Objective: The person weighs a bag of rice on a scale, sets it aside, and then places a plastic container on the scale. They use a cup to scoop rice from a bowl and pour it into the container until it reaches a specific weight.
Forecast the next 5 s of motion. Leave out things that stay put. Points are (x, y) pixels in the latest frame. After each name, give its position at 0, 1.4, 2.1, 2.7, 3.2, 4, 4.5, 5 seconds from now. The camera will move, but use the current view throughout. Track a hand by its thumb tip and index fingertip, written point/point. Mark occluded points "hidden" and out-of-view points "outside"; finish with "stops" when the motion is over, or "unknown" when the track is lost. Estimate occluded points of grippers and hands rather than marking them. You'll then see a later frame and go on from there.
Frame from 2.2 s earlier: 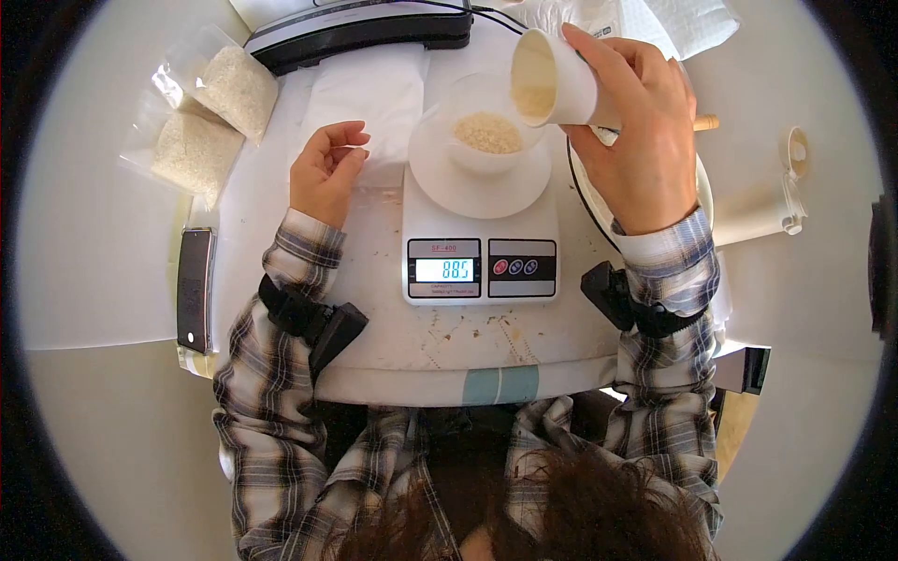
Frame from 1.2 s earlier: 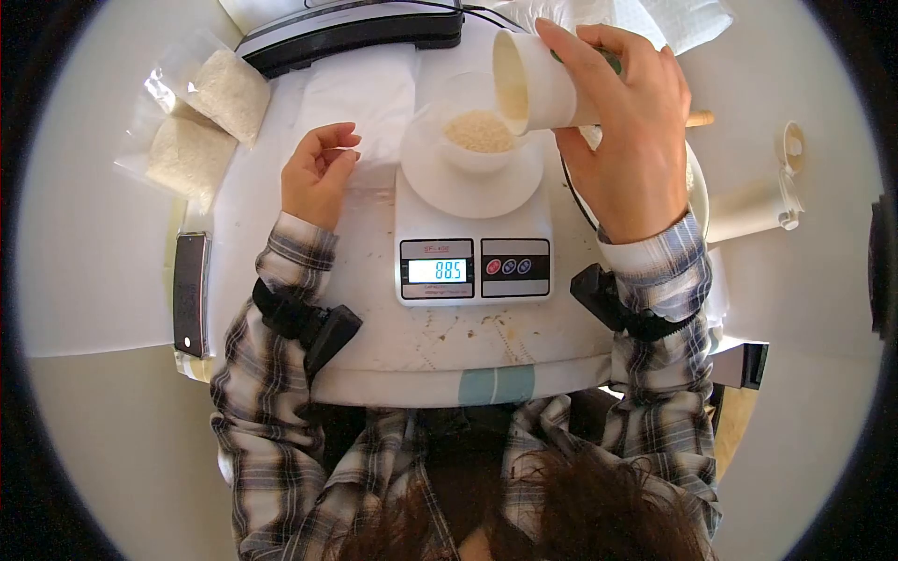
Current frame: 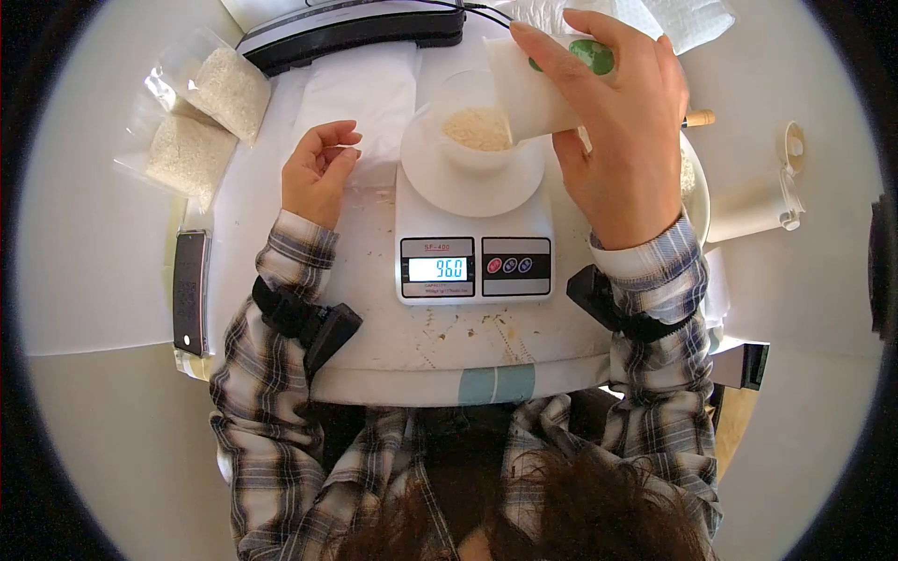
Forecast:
white paper cup with green logo: (543, 86) (659, 179) (661, 207) (638, 194) (633, 185) (695, 152) (608, 93) (558, 91)
right hand: (572, 102)/(525, 27) (670, 202)/(673, 142) (683, 217)/(662, 179) (639, 208)/(637, 173) (627, 205)/(634, 158) (707, 172)/(695, 122) (592, 158)/(624, 54) (572, 128)/(571, 48)

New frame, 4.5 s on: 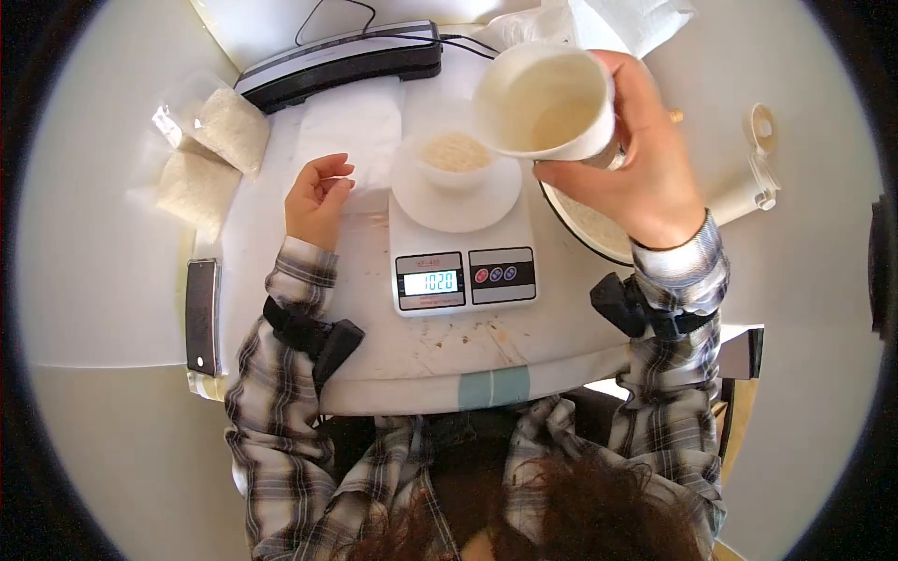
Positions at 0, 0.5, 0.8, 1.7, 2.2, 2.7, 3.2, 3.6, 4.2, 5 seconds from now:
white paper cup with green logo: (556, 107) (517, 111) (513, 108) (520, 97) stops
right hand: (548, 167)/(566, 69) (536, 142)/(522, 71) (538, 137)/(518, 68) (537, 129)/(531, 60) (537, 130)/(532, 61) (535, 129)/(528, 62) stops

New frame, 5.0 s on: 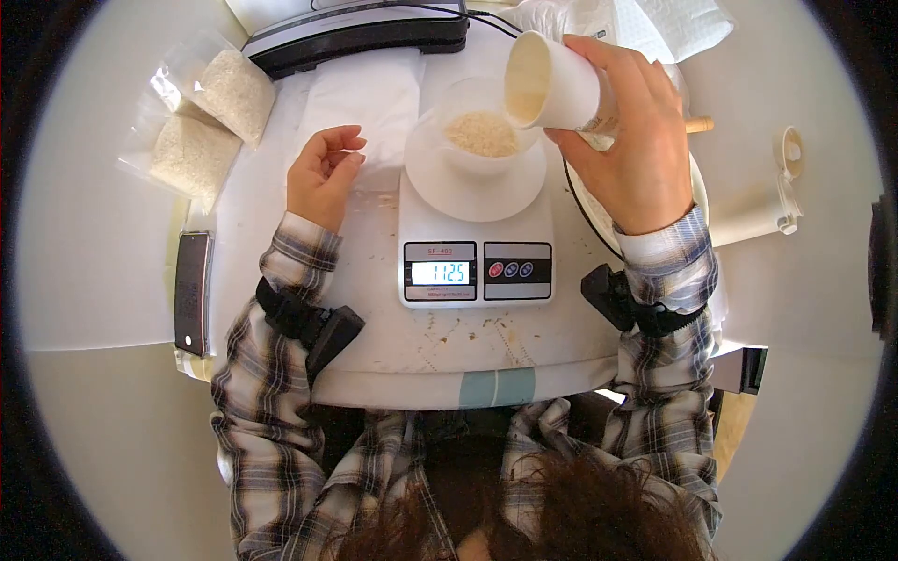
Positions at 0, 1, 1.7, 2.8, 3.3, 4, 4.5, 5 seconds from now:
white paper cup with green logo: (558, 86) (560, 86) (558, 87) (555, 89) (548, 92) (550, 91) (593, 77) (672, 156)
right hand: (571, 121)/(576, 50) (574, 118)/(578, 49) (572, 120)/(574, 47) (564, 125)/(564, 51) (570, 121)/(545, 51) (583, 131)/(556, 56) (590, 114)/(619, 37) (677, 191)/(689, 123)

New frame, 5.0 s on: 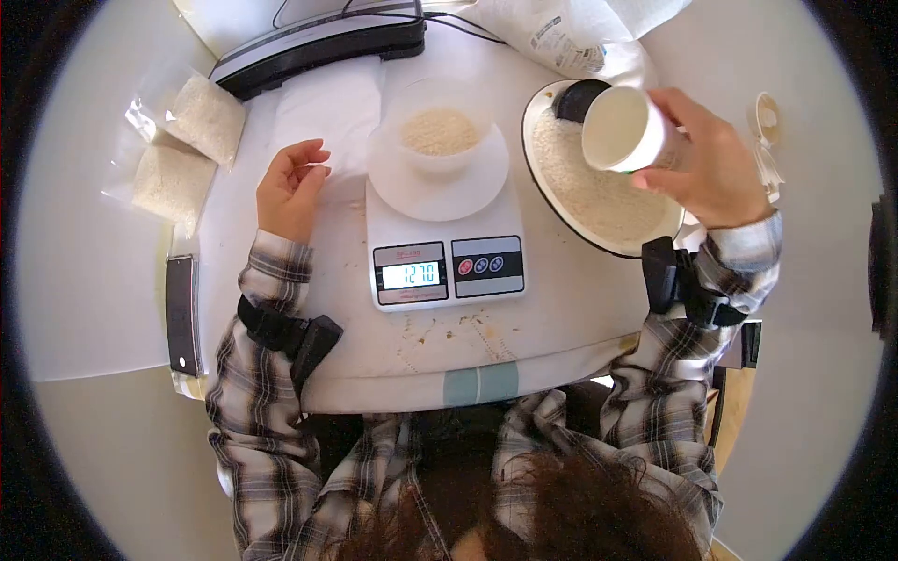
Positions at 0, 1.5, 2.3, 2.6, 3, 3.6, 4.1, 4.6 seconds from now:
white paper cup with green logo: (631, 133) (595, 170) (641, 136) (595, 141) (530, 107) (504, 79) stops
right hand: (642, 169)/(647, 97) (596, 197)/(592, 140) (623, 168)/(633, 110) (575, 189)/(612, 94) (537, 151)/(548, 65) (526, 117)/(512, 37) (526, 108)/(512, 31) (522, 104)/(512, 29)

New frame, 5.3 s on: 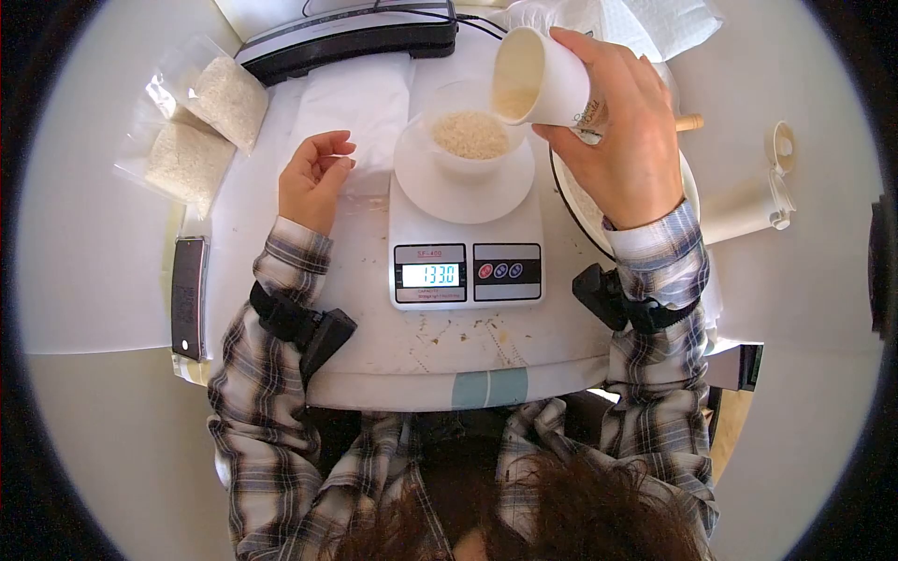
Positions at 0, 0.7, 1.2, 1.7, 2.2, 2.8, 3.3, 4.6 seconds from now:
white paper cup with green logo: (549, 81) (542, 81) (535, 84) (534, 84) (533, 86) (526, 91) (525, 91) (642, 172)
right hand: (557, 118)/(562, 42) (554, 114)/(554, 39) (549, 116)/(543, 41) (551, 116)/(543, 41) (556, 113)/(529, 45) (560, 116)/(513, 53) (557, 115)/(504, 48) (651, 201)/(653, 147)

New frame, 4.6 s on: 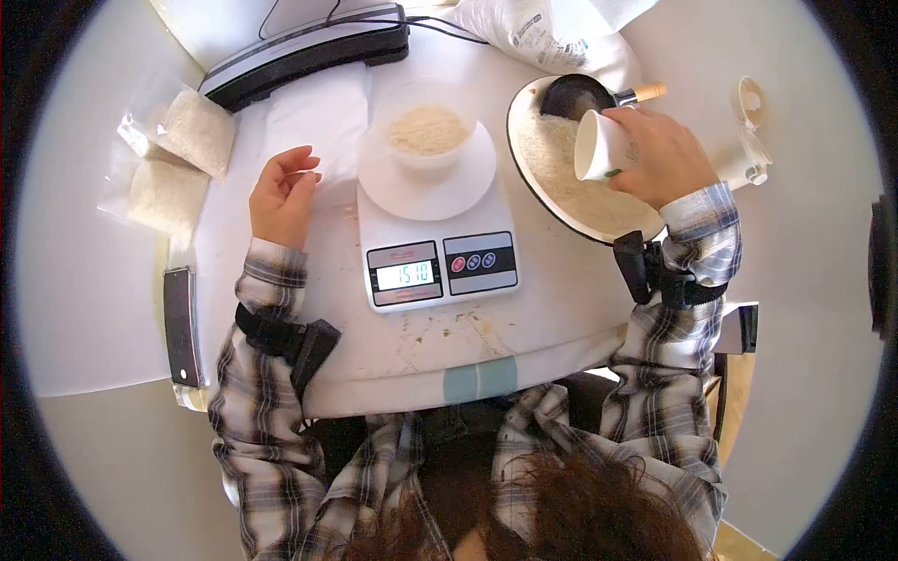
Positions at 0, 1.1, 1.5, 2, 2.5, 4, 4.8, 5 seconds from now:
white paper cup with green logo: (605, 146) (594, 176) (582, 172) (589, 156) (599, 144) (481, 87) (495, 76) (493, 74)
right hand: (619, 174)/(613, 119) (599, 202)/(595, 151) (575, 202)/(583, 139) (583, 194)/(593, 133) (582, 176)/(610, 112) (513, 127)/(496, 38) (531, 111)/(502, 32) (529, 109)/(503, 34)

